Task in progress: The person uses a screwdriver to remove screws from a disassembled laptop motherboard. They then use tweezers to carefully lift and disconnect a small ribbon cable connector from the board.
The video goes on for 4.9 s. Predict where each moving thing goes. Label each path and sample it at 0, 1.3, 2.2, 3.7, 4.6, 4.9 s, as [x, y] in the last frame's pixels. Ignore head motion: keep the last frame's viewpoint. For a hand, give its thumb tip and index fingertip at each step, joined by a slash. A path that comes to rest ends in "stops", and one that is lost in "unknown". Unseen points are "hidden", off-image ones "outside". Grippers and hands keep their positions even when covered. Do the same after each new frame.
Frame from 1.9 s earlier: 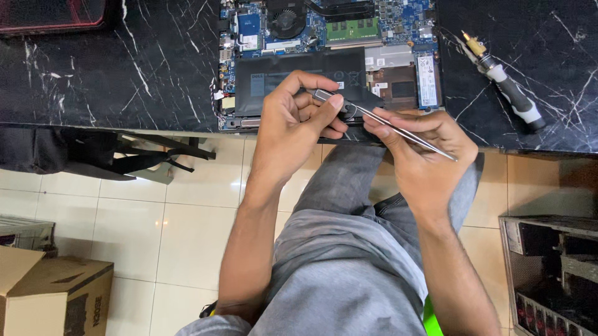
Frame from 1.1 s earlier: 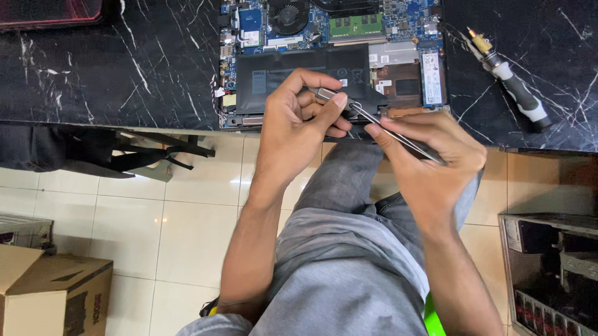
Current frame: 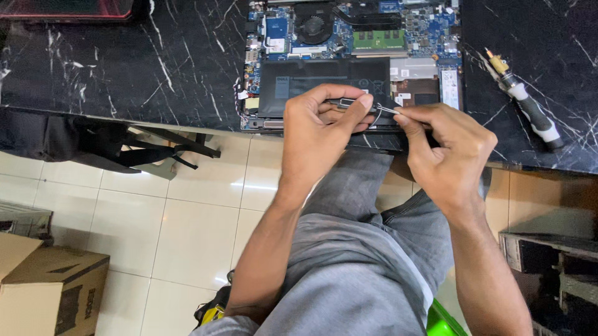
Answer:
small black laptop speaker with wires: [348, 103] [342, 104] [343, 105] [377, 114] [378, 107] [379, 108]
left hand: [371, 99]/[367, 95] [365, 97]/[369, 97] [366, 97]/[371, 99] [371, 107]/[373, 103] [371, 106]/[378, 100] [370, 104]/[379, 98]
right hand: [403, 111]/[399, 113] [405, 106]/[398, 110] [396, 95]/[398, 95] [398, 111]/[398, 114] [397, 106]/[401, 111] [398, 105]/[404, 109]

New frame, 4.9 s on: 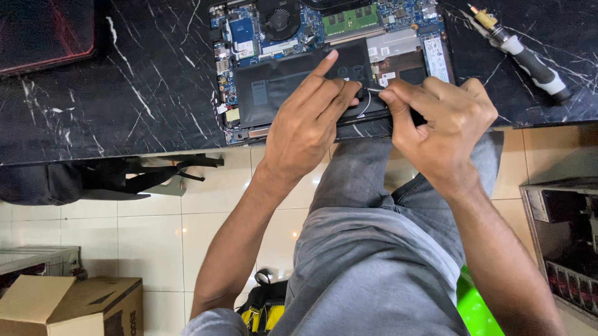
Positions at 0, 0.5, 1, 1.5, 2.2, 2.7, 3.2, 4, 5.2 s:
silver metal tweezers: [377, 91] [375, 96] [375, 95] [369, 98] [371, 91] [372, 90] [372, 87] [370, 90] [408, 101]
small black laptop speaker with wires: [361, 93] hidden hidden hidden hidden hidden hidden hidden [349, 95]
left hand: [350, 91]/[359, 82] [350, 94]/[356, 87] [353, 97]/[358, 94] [336, 90]/[352, 101] [340, 91]/[360, 94] [344, 88]/[362, 93] [341, 86]/[359, 93] [342, 86]/[359, 89] [350, 87]/[356, 91]
right hand: [382, 84]/[389, 87] [383, 87]/[386, 91] [383, 90]/[388, 89] [372, 84]/[402, 111] [379, 92]/[379, 85] [379, 90]/[380, 84] [377, 87]/[381, 86] [376, 88]/[378, 84] [384, 97]/[390, 94]

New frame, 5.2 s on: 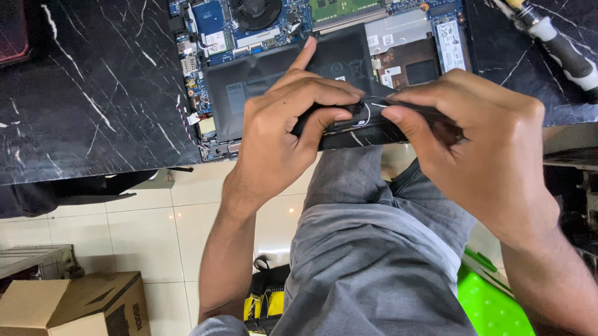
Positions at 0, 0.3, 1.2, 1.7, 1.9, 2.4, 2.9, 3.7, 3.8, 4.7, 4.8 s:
silver metal tweezers: [419, 112] [415, 123] [374, 110] [382, 105] [415, 128] [418, 153] [417, 162] [409, 151] [413, 155] [416, 166] [415, 166]
black and white screwdriver with yellow tip: [553, 41] [553, 41] [553, 41] [553, 41] [553, 41] [553, 41] [553, 41] [553, 41] [553, 41] [519, 83] [580, 97]
small black laptop speaker with wires: [346, 110] [352, 109] [349, 106] [353, 92] [347, 94] [356, 105] [355, 98] [371, 99] stops
left hand: [347, 102]/[354, 104] [349, 100]/[351, 106] [339, 96]/[342, 123] [362, 103]/[351, 88] [353, 119]/[318, 97] [363, 144]/[333, 93] [378, 134]/[351, 89] [399, 144]/[333, 57] stops
right hand: [388, 107]/[396, 102] [384, 113]/[388, 109] [377, 112]/[385, 112] [391, 106]/[389, 106] [395, 112]/[390, 115] [400, 136]/[395, 134] [392, 134]/[401, 133] [407, 150]/[439, 148] [434, 127]/[465, 135] [534, 89]/[595, 71] [591, 73]/outside

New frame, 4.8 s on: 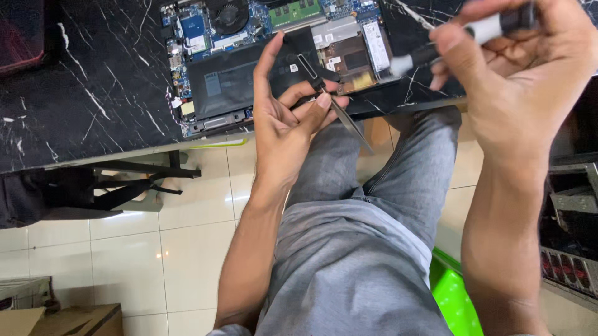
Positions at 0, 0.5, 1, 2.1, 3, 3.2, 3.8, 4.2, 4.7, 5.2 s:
black and white screwdriver with yellow tip: [439, 49] [433, 50] [423, 53] [412, 39] [412, 35] [413, 33] [412, 27] [411, 23] stops
right hand: [435, 27]/[469, 20] [462, 15]/[499, 20] [437, 25]/[478, 29] [425, 4]/[424, 6] [424, 18]/outside outside outside [436, 23]/outside [432, 14]/outside [438, 15]/outside

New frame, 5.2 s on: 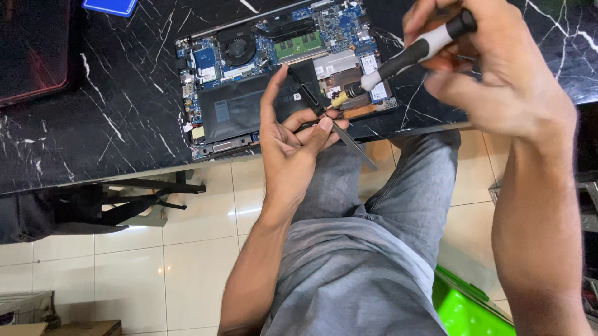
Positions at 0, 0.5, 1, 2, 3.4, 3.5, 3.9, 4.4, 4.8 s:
silver metal tweezers: [349, 140] [347, 140] [347, 140] [349, 143] [345, 133] [344, 133] [336, 125] [365, 138] [356, 140]
black and white screwdriver with yellow tip: [403, 62] [403, 62] [404, 60] [405, 63] [427, 54] stops
left hand: [330, 118]/[281, 71] [329, 119]/[280, 73] [330, 120]/[282, 73] [329, 118]/[282, 72] [326, 118]/[276, 73] [326, 119]/[276, 73] [307, 111]/[278, 79] stops
right hand: [429, 59]/[413, 30] [422, 61]/[414, 32] [424, 53]/[415, 30] [417, 34]/[417, 41] [338, 144]/[345, 116] [339, 142]/[341, 114] [340, 134]/[339, 109] [359, 138]/[353, 121] [349, 140]/[344, 126]

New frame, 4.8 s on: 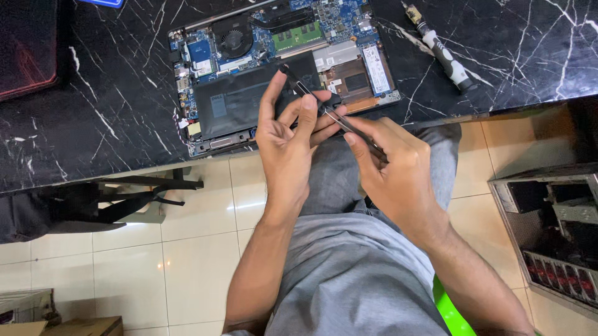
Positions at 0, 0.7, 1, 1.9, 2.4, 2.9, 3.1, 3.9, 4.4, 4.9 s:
silver metal tweezers: [359, 135] [357, 134] [362, 127] [385, 78] [339, 65] [399, 29] [458, 1] [475, 17] stops
small black laptop speaker with wires: [303, 90] [304, 91] [304, 92] [315, 92] [314, 89] [322, 102] [333, 92] [361, 96] [366, 101] [368, 95]
left hand: [308, 100]/[285, 73] [311, 103]/[291, 72] [314, 104]/[313, 81] [325, 103]/[302, 76] [328, 104]/[300, 87] [335, 108]/[309, 108] [340, 105]/[330, 91] [351, 110]/[355, 88] [342, 111]/[358, 96] [356, 99]/[361, 89]
right hand: [351, 135]/[345, 120] [349, 133]/[343, 119] [356, 128]/[352, 119] [375, 74]/[371, 69] [329, 66]/[326, 63] [384, 37]/[385, 20] [443, 5]/[458, 0] [384, 92]/[373, 81] [383, 96]/[385, 90] [386, 106]/[386, 85]

